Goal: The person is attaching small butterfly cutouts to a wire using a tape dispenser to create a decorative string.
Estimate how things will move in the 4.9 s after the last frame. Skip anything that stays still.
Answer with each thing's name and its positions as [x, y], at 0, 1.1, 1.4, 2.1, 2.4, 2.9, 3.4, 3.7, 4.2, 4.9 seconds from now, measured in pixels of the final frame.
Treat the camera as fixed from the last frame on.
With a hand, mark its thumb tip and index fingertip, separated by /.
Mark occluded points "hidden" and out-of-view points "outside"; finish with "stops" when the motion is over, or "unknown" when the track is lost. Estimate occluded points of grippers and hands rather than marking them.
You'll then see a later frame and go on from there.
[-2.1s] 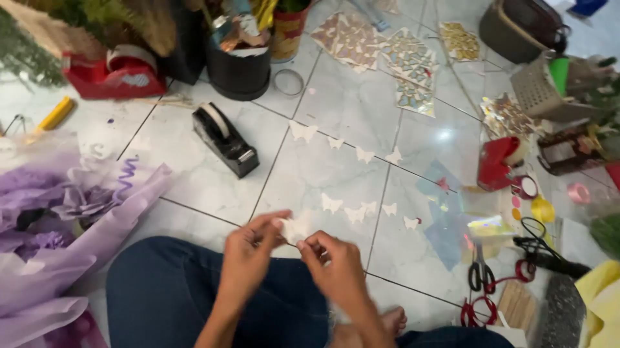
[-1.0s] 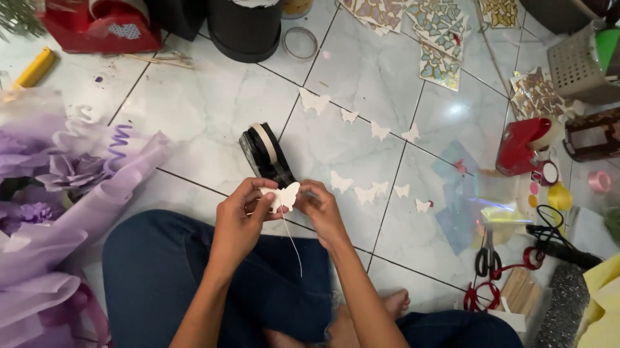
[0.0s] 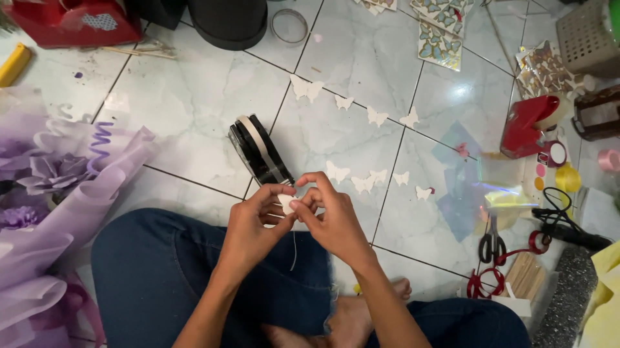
white paper butterfly on wire: [288, 203] [261, 188] [271, 192] [279, 205] [285, 212] [325, 232] [392, 215] [403, 215] [359, 244] [347, 231]
left hand: [296, 217]/[294, 191] [253, 192]/[252, 185] [264, 204]/[262, 179] [284, 223]/[283, 193] [283, 219]/[287, 194] [309, 234]/[305, 209] [325, 257]/[329, 273] [344, 289]/[360, 289] [301, 240]/[318, 237] [326, 268]/[340, 262]
right hand: [290, 204]/[295, 186] [281, 180]/[280, 181] [297, 192]/[296, 194] [281, 205]/[278, 186] [290, 211]/[304, 208] [310, 235]/[309, 223] [380, 216]/[379, 216] [391, 219]/[394, 214] [348, 246]/[348, 240] [343, 241]/[349, 251]

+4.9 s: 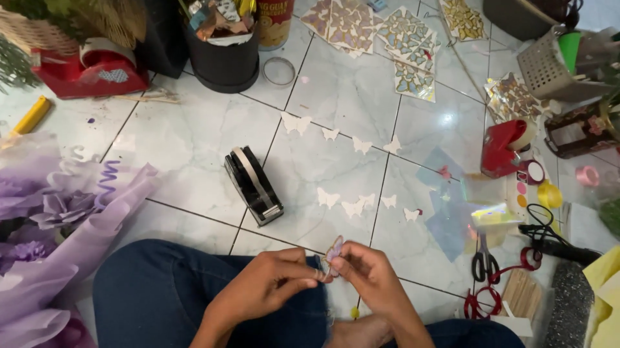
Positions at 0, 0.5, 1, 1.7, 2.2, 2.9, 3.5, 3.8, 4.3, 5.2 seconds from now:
white paper butterfly on wire: [335, 249] [347, 267] [348, 259] [343, 267] [343, 262] [342, 272] [336, 265] [332, 261] [326, 254] [326, 254]
white paper butterfly on wire: [328, 198] [328, 198] [328, 198] [328, 198] [328, 198] [328, 198] [328, 198] [308, 202] [230, 201] [270, 211]
left hand: [316, 284]/[330, 278] [321, 281]/[337, 271] [321, 285]/[337, 261] [312, 260]/[325, 264] [313, 250]/[326, 256] [320, 267]/[316, 271] [301, 242]/[293, 233] [292, 225]/[278, 196] [215, 205]/[217, 193] [274, 225]/[264, 201]
right hand: [333, 260]/[339, 270] [348, 267]/[330, 262] [349, 256]/[336, 260] [340, 263]/[338, 278] [340, 259]/[340, 264] [334, 264]/[333, 263] [320, 215]/[326, 220] [312, 229]/[317, 230] [267, 207]/[269, 201] [284, 216]/[276, 194]

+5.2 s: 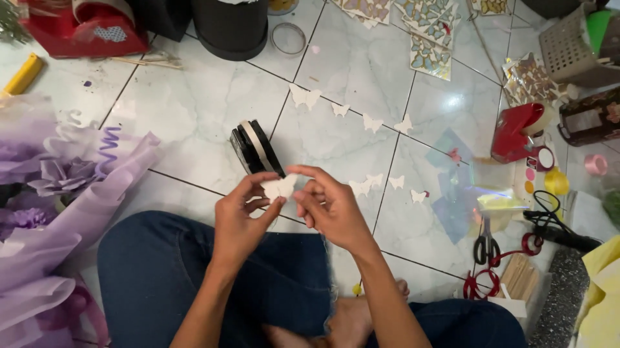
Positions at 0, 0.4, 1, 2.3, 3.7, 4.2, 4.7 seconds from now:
white paper butterfly on wire: [280, 188] [281, 195] [259, 186] [280, 202] [372, 204] [334, 262] [335, 279]
left hand: [283, 202]/[273, 177] [291, 208]/[287, 178] [240, 187]/[253, 179] [289, 217]/[289, 188] [321, 255]/[340, 259] [304, 215]/[320, 214] [305, 236]/[334, 240]
right hand: [295, 194]/[287, 170] [282, 190]/[290, 175] [295, 178]/[294, 170] [283, 203]/[277, 178] [371, 204]/[372, 198] [334, 258]/[327, 257] [341, 264]/[327, 270]

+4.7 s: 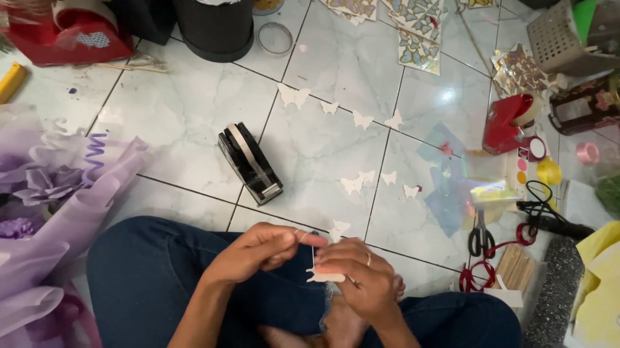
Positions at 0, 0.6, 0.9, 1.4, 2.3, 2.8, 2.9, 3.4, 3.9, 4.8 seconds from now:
white paper butterfly on wire: [326, 276] [341, 244] [339, 244] [329, 220] [317, 215] [311, 212] stops
large white paper butterfly on wire: [293, 97] [293, 97] [293, 97] [293, 97] [293, 97] [292, 100] [284, 100] [231, 174] [225, 175] [238, 187]
left hand: [293, 236]/[323, 238] [319, 254]/[322, 258] [323, 257]/[322, 267] [304, 206]/[311, 237] [279, 201]/[292, 207] [256, 186]/[259, 168] [245, 183]/[221, 151] [224, 186]/[214, 154] [233, 184]/[212, 154] [258, 198]/[243, 162]
right hand: [330, 262]/[316, 269] [334, 243]/[321, 237] [338, 246]/[324, 248] [323, 221]/[320, 216] [300, 221]/[301, 205] [312, 133]/[315, 135] [312, 141]/[313, 144] [291, 189]/[287, 196] [277, 190]/[278, 196] [251, 184]/[260, 161]

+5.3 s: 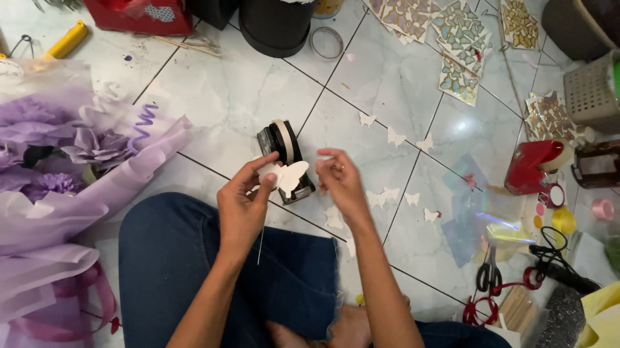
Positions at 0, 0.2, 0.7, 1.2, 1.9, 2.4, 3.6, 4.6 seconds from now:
large white paper butterfly on wire: [287, 176] [288, 179] [292, 181] [296, 190] [310, 199] [372, 211] [366, 270] [377, 242]
left hand: [273, 176]/[276, 155] [281, 179]/[281, 162] [289, 193]/[288, 166] [299, 204]/[298, 176] [304, 203]/[304, 167] [331, 230]/[340, 248] [338, 228]/[355, 241] [349, 265]/[361, 243]
right hand: [320, 164]/[319, 154] [296, 185]/[294, 183] [318, 206]/[318, 207] [302, 191]/[298, 163] [329, 204]/[324, 176] [371, 210]/[371, 210] [351, 261]/[349, 265] [367, 241]/[357, 232]

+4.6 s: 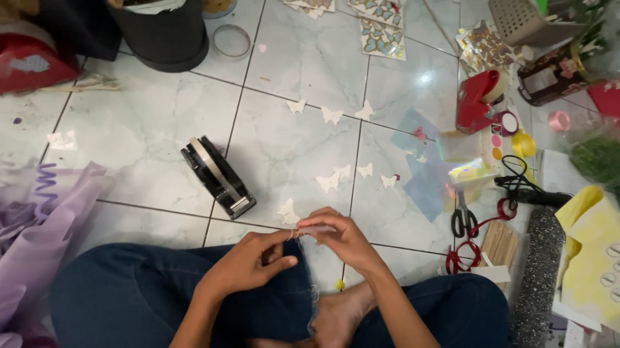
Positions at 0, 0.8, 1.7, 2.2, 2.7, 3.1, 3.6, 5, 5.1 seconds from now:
black tape dispenser: [218, 177] [218, 177] [218, 177] [218, 177] [218, 177] [218, 177] [218, 177] [202, 188] [199, 190]
large white paper butterfly on wire: [312, 230] [300, 222] [264, 195] [264, 195] [264, 195] [264, 195] [264, 195] hidden hidden
small white paper butterfly on wire: [296, 105] [296, 105] [296, 105] [221, 172] [214, 194] [224, 198] [232, 203] [197, 200] [198, 199]
left hand: [295, 260]/[306, 234] [271, 218]/[305, 231] [253, 209]/[266, 205] [204, 197]/[182, 164] [202, 199]/[211, 188] [216, 207]/[222, 192] [222, 211]/[230, 195] [183, 208]/[192, 190] [183, 207]/[192, 189]
right hand: [312, 230]/[299, 225] [279, 237]/[283, 223] [303, 147]/[314, 145] [269, 222]/[271, 224] [257, 244]/[263, 236] [228, 216]/[234, 212] [245, 213]/[245, 214] [271, 199]/[273, 200] [281, 203]/[282, 203]

